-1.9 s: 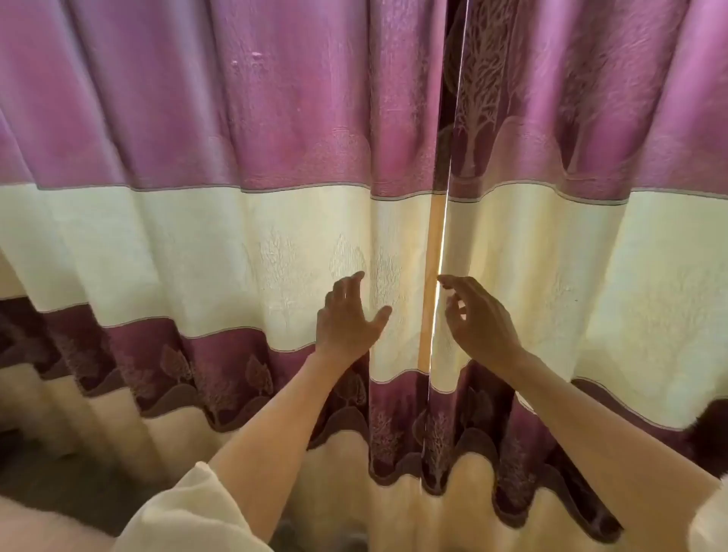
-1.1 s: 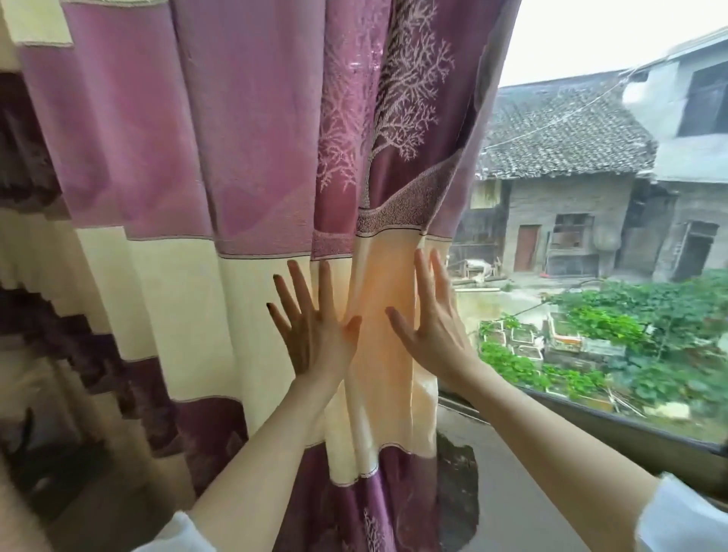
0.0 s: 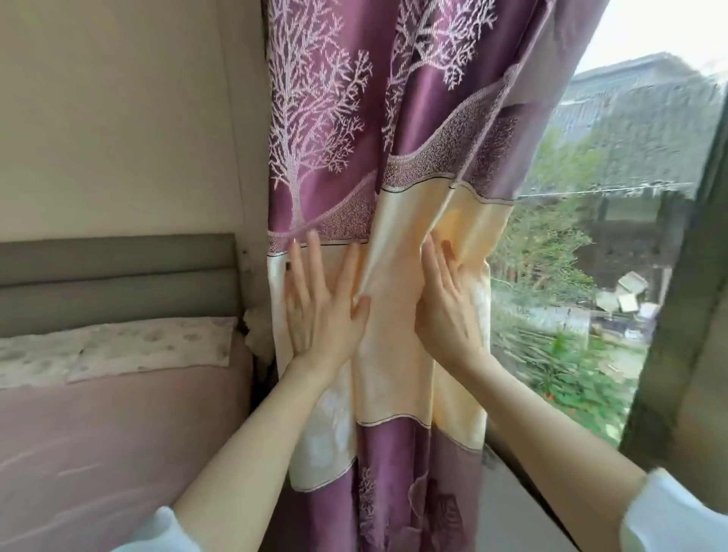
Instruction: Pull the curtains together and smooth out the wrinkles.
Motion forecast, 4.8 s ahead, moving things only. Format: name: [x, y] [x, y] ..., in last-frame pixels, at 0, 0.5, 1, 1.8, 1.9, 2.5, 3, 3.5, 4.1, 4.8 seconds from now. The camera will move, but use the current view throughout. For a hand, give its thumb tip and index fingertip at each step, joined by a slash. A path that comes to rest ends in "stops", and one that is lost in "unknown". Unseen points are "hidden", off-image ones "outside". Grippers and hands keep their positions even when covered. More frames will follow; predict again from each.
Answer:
purple and cream curtain panel: [387, 273] [359, 237] [323, 206] [305, 203] [306, 203] [312, 203] [301, 195] [301, 184] [314, 175] [306, 177]
left hand: [363, 300]/[345, 243] [340, 226]/[266, 187] [290, 229]/[274, 187] [258, 213]/[257, 190] [259, 214]/[259, 192] [274, 211]/[275, 192] [288, 192]/[273, 177] [291, 177]/[285, 158] [298, 180]/[291, 158] [286, 175]/[279, 158]
right hand: [437, 300]/[430, 237] [388, 198]/[384, 207] [333, 222]/[333, 206] [297, 212]/[298, 191] [296, 210]/[298, 192] [302, 204]/[304, 191] [298, 204]/[301, 192] [296, 193]/[302, 186] [300, 160]/[304, 147] [294, 164]/[298, 145]

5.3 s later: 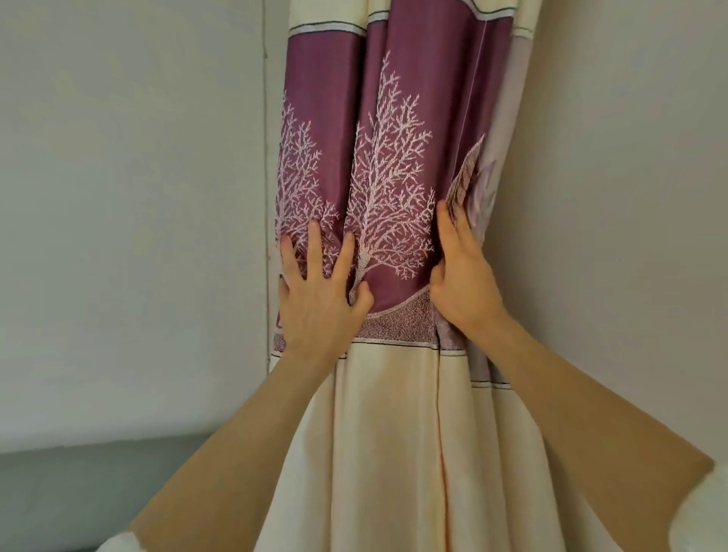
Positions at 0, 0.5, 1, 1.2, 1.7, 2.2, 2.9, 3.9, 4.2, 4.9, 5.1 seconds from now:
purple and cream curtain panel: [392, 290] [366, 285] [350, 288] [354, 289] [353, 288] [344, 287] [341, 287] [340, 276] [327, 276] [326, 273] [334, 274]
left hand: [363, 280]/[345, 234] [349, 289]/[329, 253] [326, 291]/[323, 274] [329, 294]/[328, 274] [327, 292]/[330, 271] [322, 292]/[326, 276] [344, 268]/[340, 243] [339, 269]/[323, 236] [316, 260]/[315, 242] [306, 262]/[311, 245] [315, 266]/[322, 248]
right hand: [442, 259]/[444, 197] [386, 271]/[387, 234] [370, 279]/[366, 248] [372, 280]/[368, 251] [364, 276]/[360, 255] [353, 279]/[348, 261] [356, 284]/[351, 270] [356, 254]/[366, 226] [352, 253]/[345, 230] [340, 254]/[335, 233] [352, 257]/[346, 235]

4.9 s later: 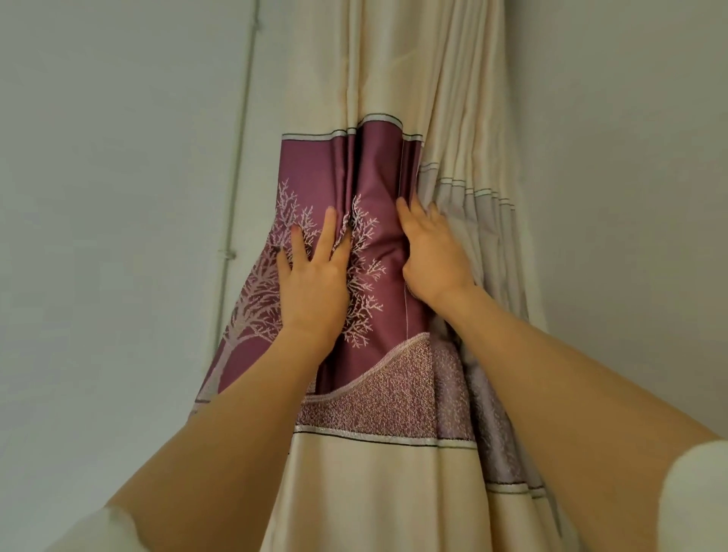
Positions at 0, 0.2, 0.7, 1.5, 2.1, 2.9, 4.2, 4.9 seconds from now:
purple and cream curtain panel: [378, 296] [401, 294] hidden hidden hidden hidden hidden hidden
left hand: [326, 267]/[342, 225] [347, 274]/[367, 224] outside/[616, 121] unknown
right hand: [416, 248]/[403, 192] [454, 251]/[435, 188] unknown

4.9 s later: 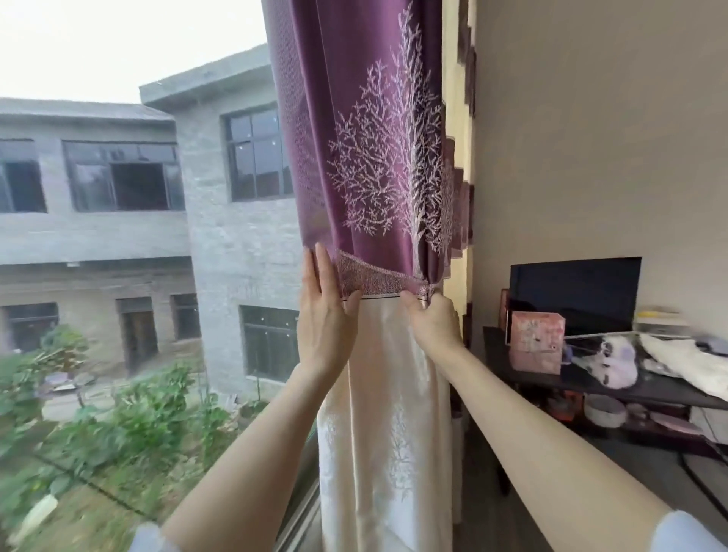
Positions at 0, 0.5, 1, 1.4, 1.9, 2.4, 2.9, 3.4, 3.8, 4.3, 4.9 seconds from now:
purple and cream curtain panel: [381, 285] [427, 239] [437, 232] [442, 229] [453, 229] [463, 229] [463, 227] [460, 225] [463, 223] stops
left hand: [358, 293]/[319, 245] [404, 249]/[410, 218] [444, 237]/[431, 213] [449, 237]/[440, 216] [454, 233]/[446, 216] [462, 230]/[456, 216] [465, 229]/[461, 213] [462, 226]/[458, 212] [465, 227]/[461, 215] [467, 230]/[464, 218] [466, 228]/[464, 224]
right hand: [403, 289]/[409, 303] [446, 241]/[454, 248] [452, 238]/[465, 217] [461, 240]/[467, 219] [464, 235]/[469, 218] [471, 227]/[475, 218] [472, 226]/[475, 216] [469, 224]/[471, 215] [471, 226]/[474, 216] [474, 228]/[475, 219] [478, 233]/[477, 224]

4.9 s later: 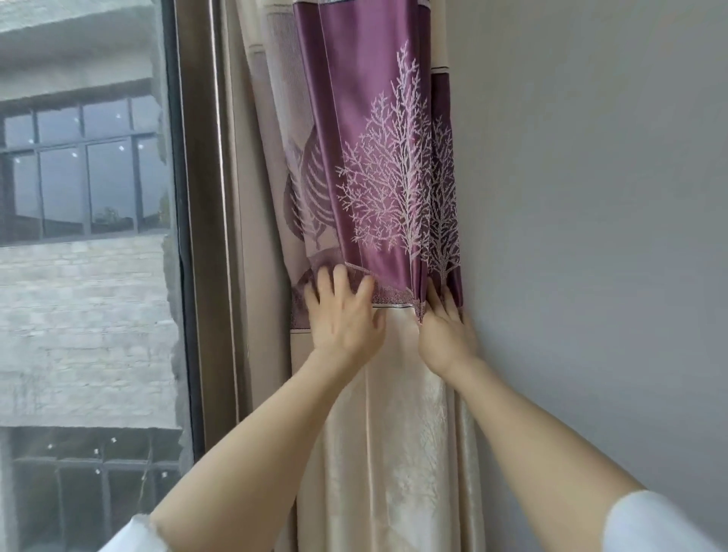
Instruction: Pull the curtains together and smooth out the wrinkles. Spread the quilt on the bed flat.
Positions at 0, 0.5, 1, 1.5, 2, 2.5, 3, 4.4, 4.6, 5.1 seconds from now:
purple and cream curtain panel: [381, 290] [356, 291] [355, 241] [373, 249] [363, 245] [362, 255] [368, 285] hidden hidden hidden
left hand: [377, 305]/[365, 281] [378, 271]/[373, 184] [373, 254]/[372, 177] [378, 214]/[336, 158] [358, 212]/[346, 180] [350, 219]/[346, 190] [377, 322]/[358, 273] unknown
right hand: [428, 320]/[422, 281] [415, 343]/[418, 296] [367, 159]/[326, 85] [406, 195]/[412, 113] [399, 207]/[379, 154] [381, 213]/[368, 179] [399, 335]/[390, 292] unknown

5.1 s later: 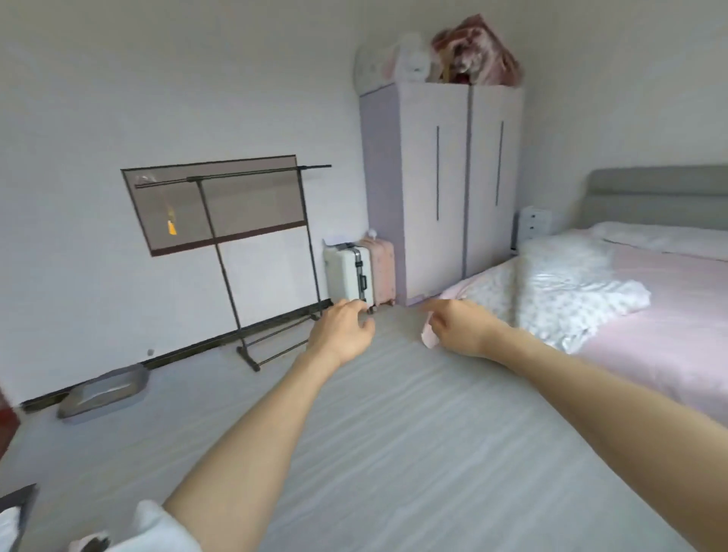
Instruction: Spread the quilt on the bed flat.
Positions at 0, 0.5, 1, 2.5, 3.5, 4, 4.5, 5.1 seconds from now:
white floral quilt: [552, 290] [552, 290] [552, 290] [552, 290] [552, 290] [552, 290] [552, 290] [541, 270]
left hand: [367, 318]/[365, 309] [632, 303]/[630, 297] outside outside outside [679, 237]/[671, 238] [633, 257]/[625, 256] [598, 255]/[591, 251]
right hand: [435, 316]/[415, 305] outside/[708, 311] outside outside outside [701, 228]/[691, 230] [641, 258]/[633, 256] [637, 263]/[629, 261]

